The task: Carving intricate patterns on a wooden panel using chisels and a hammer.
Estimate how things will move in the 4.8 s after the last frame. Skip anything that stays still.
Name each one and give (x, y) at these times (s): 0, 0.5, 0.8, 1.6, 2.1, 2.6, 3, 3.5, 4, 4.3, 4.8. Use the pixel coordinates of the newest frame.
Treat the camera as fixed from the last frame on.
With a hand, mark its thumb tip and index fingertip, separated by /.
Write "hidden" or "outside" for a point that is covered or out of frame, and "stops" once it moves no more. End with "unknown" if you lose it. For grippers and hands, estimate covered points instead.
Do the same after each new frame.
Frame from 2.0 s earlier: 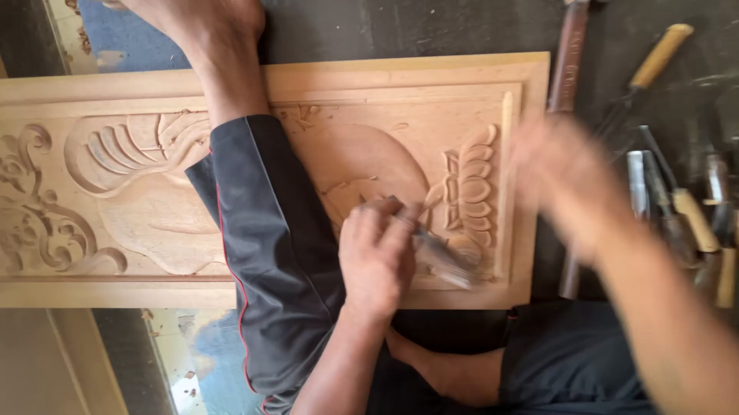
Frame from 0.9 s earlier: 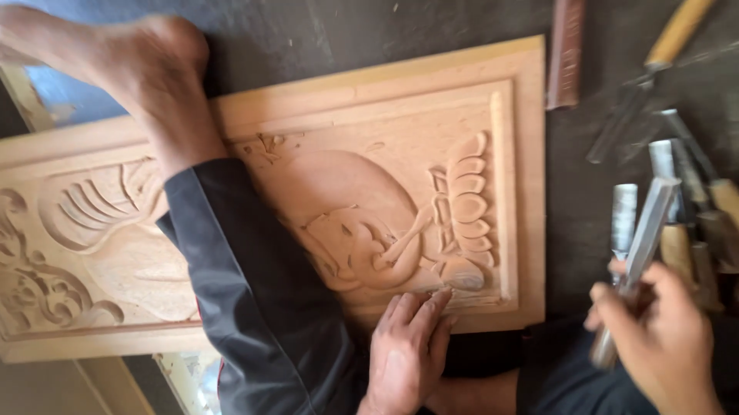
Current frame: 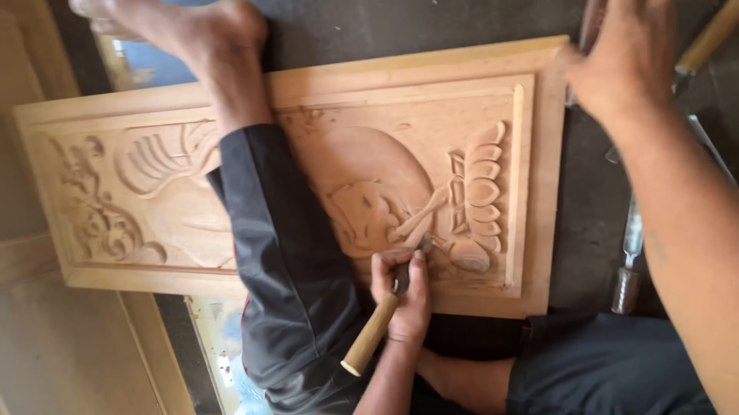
ball-peen hammer with reddish-brown handle: (590, 29) (633, 148) (528, 360) outside outside outside outside outside (413, 408) (434, 389) (458, 369)
flat chisel with light wooden handle: (385, 309) (385, 309) (385, 305) (386, 305) (386, 308) (397, 291) (397, 297) (395, 291) (389, 285) (389, 279) (385, 270)
left hand: (417, 255)/(409, 259) (413, 258)/(406, 263) (412, 257)/(406, 263) (411, 258)/(404, 260) (411, 257)/(405, 261) (389, 237)/(384, 241) (382, 236)/(378, 240) (375, 243)/(370, 248) stops
right hand: (568, 50)/outside (619, 195)/(614, 162) (537, 384)/(522, 337) outside outside outside/(358, 407) outside outside/(396, 393) outside/(413, 383) (451, 406)/(421, 370) (467, 408)/(441, 359)

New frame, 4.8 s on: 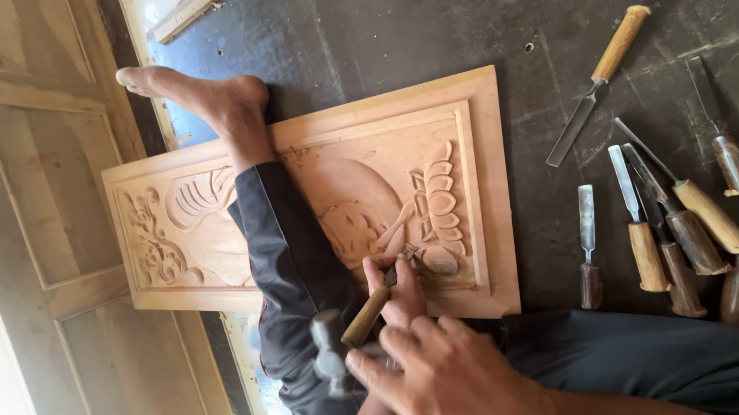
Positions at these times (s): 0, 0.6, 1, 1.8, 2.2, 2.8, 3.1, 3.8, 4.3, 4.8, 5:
ball-peen hammer with reddish-brown handle: (349, 357) (363, 349) (325, 372) (316, 381) (309, 385) (315, 399) (442, 337) (524, 261) stops
flat chisel with light wooden handle: (380, 296) (375, 296) (420, 322) (368, 316) (372, 318) (365, 320) (294, 321) (417, 350) (430, 331) (420, 331) (417, 329)
left hand: (370, 273)/(366, 278) (376, 271)/(372, 276) (409, 259)/(405, 267) (394, 269)/(390, 279) (395, 272)/(392, 280) (388, 274)/(383, 281) (333, 267)/(327, 276) (402, 309)/(400, 299) (414, 273)/(426, 280) (418, 268)/(423, 278) (419, 269)/(423, 279)
right hand: (377, 400)/(355, 356) (390, 378)/(370, 350) (368, 396)/(378, 363) (385, 390)/(394, 380) (378, 397)/(385, 381) (390, 413)/(398, 400) (458, 364)/(448, 328) (417, 335)/(424, 290) (425, 314)/(423, 301) (415, 309)/(427, 279) (413, 311)/(427, 278)

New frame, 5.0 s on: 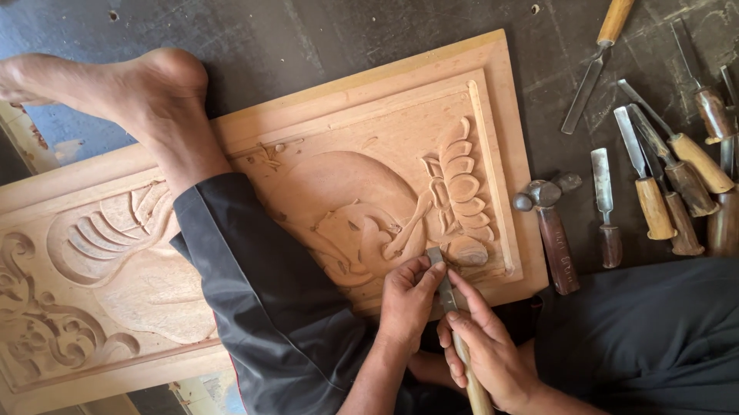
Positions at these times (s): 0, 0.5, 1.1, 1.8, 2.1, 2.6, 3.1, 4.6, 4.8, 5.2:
ball-peen hammer with reddish-brown handle: (552, 228) (552, 228) (552, 228) (552, 228) (552, 228) (552, 228) (552, 228) (504, 351) outside outside
left hand: (440, 265)/(446, 274) (439, 263)/(446, 274) (439, 260)/(444, 277) (436, 256)/(442, 273) (436, 258)/(441, 276) (436, 256)/(441, 272) (434, 254)/(441, 271) (417, 264)/(415, 279) stops
right hand: (452, 314)/(447, 272) (450, 322)/(445, 270) (446, 311)/(446, 267) (447, 308)/(446, 267) (446, 307)/(446, 271) (446, 302)/(444, 268) (448, 301)/(443, 264) (534, 345)/(520, 324) outside/(495, 408) outside/(479, 414)

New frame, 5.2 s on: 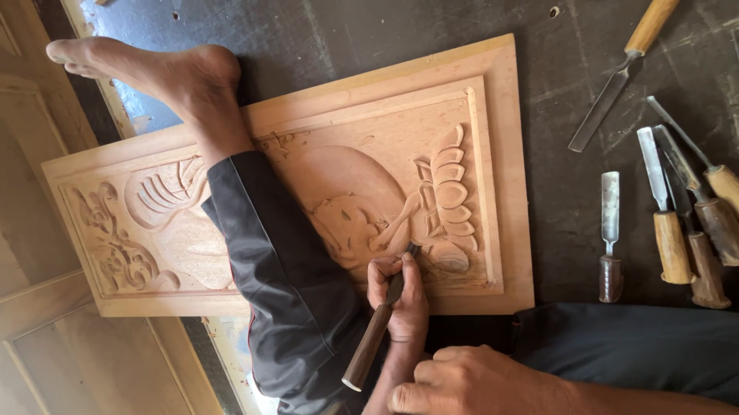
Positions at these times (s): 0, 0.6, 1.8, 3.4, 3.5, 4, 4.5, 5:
ball-peen hammer with reddish-brown handle: (358, 400) (363, 384) (350, 396) (334, 379) (337, 379) (368, 352) (357, 376) (513, 188)
chisel with long dark wooden handle: (380, 319) (381, 312) (384, 302) (369, 291) (371, 288) (385, 283) (338, 277) (354, 235)
left hand: (408, 257)/(402, 270) (407, 252)/(401, 265) (409, 245)/(404, 259) (405, 243)/(399, 257) (408, 246)/(401, 259) (440, 297)/(428, 309) (396, 259)/(383, 260) (402, 235)/(393, 230)
right hand: outside/(411, 400) (403, 408)/(377, 383) (409, 412)/(384, 395) (412, 394)/(404, 367) (408, 394)/(397, 359) (395, 386)/(369, 352) (414, 403)/(383, 386) (507, 216)/(505, 173)

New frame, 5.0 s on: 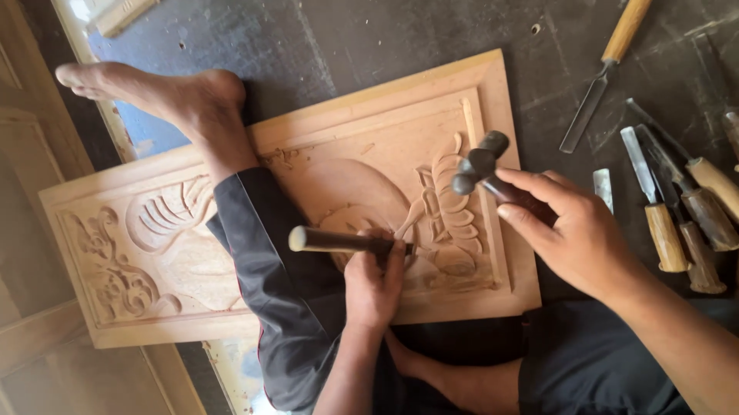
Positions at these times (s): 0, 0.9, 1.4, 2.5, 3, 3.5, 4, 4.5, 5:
ball-peen hammer with reddish-brown handle: (503, 188) (433, 199) (396, 193) (434, 154) (471, 115) (496, 178) stops
flat chisel with light wooden handle: hidden hidden hidden hidden hidden (469, 312) (510, 297) (483, 327) (463, 324)
chisel with long dark wooden handle: (352, 243) (363, 218) (382, 220) (380, 222) (308, 278) hidden hidden hidden hidden
left hand: (399, 242)/(390, 237) (408, 230)/(400, 228) (415, 228)/(398, 230) (423, 247)/(417, 240) (369, 271)/(365, 267) (412, 270)/(411, 234) (411, 312)/(417, 276) (408, 284)/(389, 251) (442, 282)/(360, 216)
right hand: (499, 216)/(494, 175) (452, 234)/(434, 184) (416, 222)/(384, 178) (448, 184)/(423, 149) (483, 141)/(482, 98) (466, 305)/(452, 281) (516, 310)/(505, 285) (482, 330)/(475, 318) (461, 330)/(456, 292)

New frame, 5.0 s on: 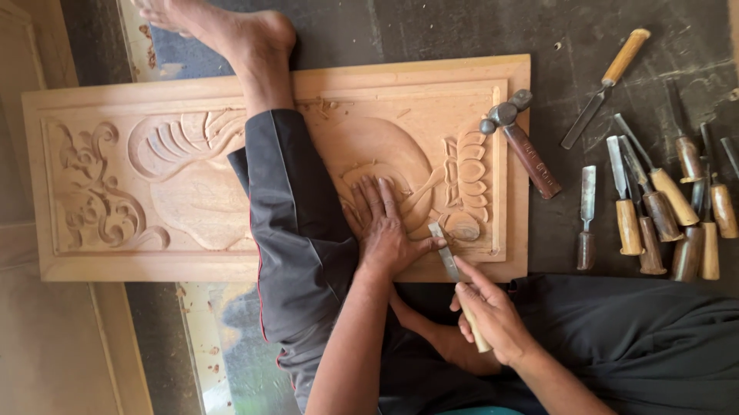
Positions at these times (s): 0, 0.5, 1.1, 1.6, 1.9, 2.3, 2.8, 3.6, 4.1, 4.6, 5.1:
flat chisel with light wooden handle: (460, 286) (464, 285) (465, 278) (479, 268) (486, 259) (522, 240) (452, 276) (433, 264) (436, 262) (433, 263) (447, 270)
left hand: (446, 246)/(379, 179) (444, 244)/(379, 179) (443, 240)/(380, 179) (447, 236)/(380, 177) (447, 234)/(380, 177) (426, 227)/(376, 178) (421, 198)/(387, 165) (441, 227)/(396, 167) (441, 228)/(397, 165) (441, 226)/(396, 168) (447, 234)/(395, 166)
right hand: (460, 288)/(454, 260) (462, 283)/(455, 256) (464, 278)/(454, 251) (476, 267)/(461, 244) (481, 260)/(465, 238) (523, 248)/(506, 219) (460, 271)/(453, 247) (440, 262)/(441, 236) (441, 262)/(440, 237) (438, 259)/(440, 234) (453, 269)/(454, 243)

